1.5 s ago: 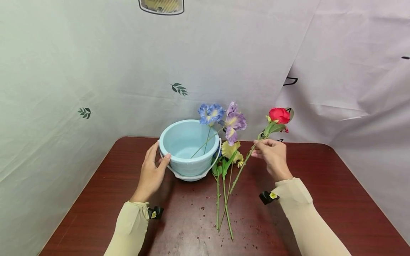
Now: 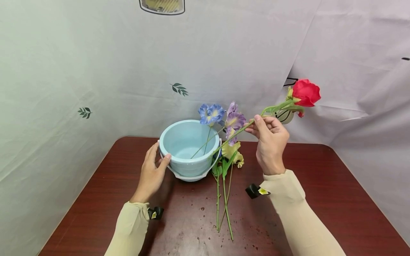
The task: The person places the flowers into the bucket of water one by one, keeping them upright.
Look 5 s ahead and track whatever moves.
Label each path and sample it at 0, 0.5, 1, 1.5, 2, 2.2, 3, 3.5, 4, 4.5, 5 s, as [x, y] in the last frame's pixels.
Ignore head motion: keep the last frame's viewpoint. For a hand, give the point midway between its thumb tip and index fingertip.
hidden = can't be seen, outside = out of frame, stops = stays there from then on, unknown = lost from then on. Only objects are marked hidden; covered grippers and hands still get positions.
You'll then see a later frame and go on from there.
red rose: [282, 107] [276, 106] [254, 112] [240, 118] [229, 122] [224, 122] [223, 124] [227, 124] [226, 125] [231, 136] [231, 136]
right hand: [255, 117] [247, 116] [228, 124] [217, 132] [210, 139] [208, 141] [209, 142] [213, 141] [214, 142] [224, 141] [233, 143]

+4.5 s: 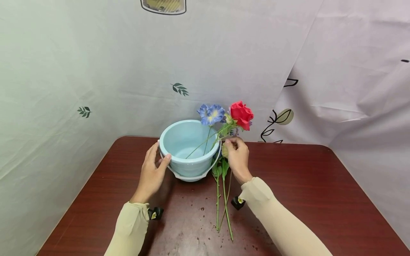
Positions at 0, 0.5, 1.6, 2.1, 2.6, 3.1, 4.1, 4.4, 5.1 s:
yellow iris: [226, 154] [226, 154] [226, 154] [226, 154] [226, 154] [234, 159] [239, 161] [242, 160] [252, 156]
right hand: [224, 142] [233, 143] [235, 153] [231, 161] [229, 167] [230, 170] [236, 167] [241, 165] [251, 161]

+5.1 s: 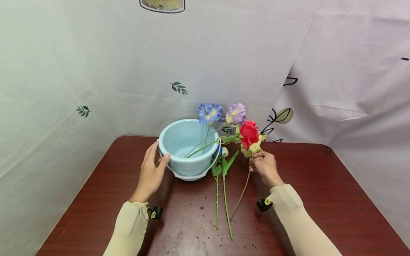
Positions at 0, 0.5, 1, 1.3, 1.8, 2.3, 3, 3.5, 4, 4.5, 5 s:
yellow iris: [251, 155] [260, 149] [267, 142] [270, 138] [271, 130] [273, 121] [275, 111] [279, 108] [279, 108] [264, 114] [251, 119]
right hand: [250, 160] [259, 155] [264, 148] [267, 143] [267, 134] [268, 126] [267, 117] [269, 114] [266, 115] [249, 121] [236, 128]

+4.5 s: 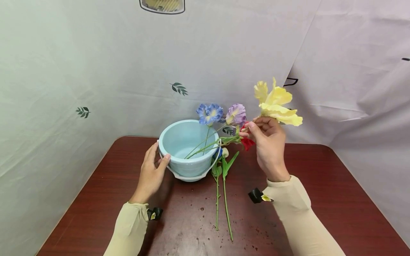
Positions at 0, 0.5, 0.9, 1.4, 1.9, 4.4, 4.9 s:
yellow iris: [265, 114] [251, 119] [244, 123] [238, 127] [234, 130] [224, 144] [224, 144]
right hand: [249, 121] [236, 129] [230, 132] [222, 135] [218, 137] unknown

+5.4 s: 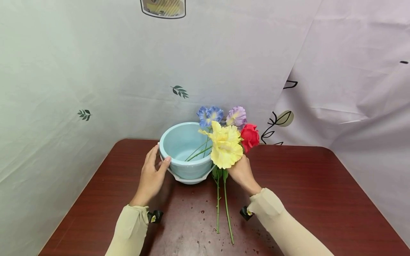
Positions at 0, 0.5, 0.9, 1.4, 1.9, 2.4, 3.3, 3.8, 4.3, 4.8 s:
white tulip: [225, 181] [225, 181] [225, 181] [225, 181] [225, 182] [226, 181] [233, 178] [240, 172] [246, 167] [250, 163]
right hand: [224, 160] [225, 164] [224, 172] [223, 176] [227, 180] [228, 182] [232, 178] [238, 172] [243, 166] [247, 161]

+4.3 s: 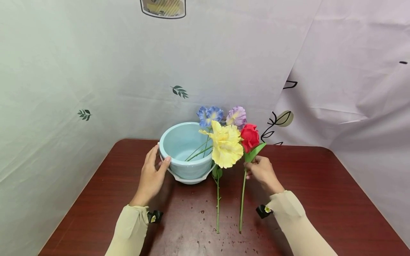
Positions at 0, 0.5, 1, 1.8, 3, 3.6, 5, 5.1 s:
white tulip: [246, 166] [250, 163] [259, 155] [264, 146] [257, 135] [245, 138] [209, 151] [208, 151]
right hand: [243, 165] [247, 161] [256, 155] [261, 142] [252, 131] [238, 136] [201, 153] [201, 154]

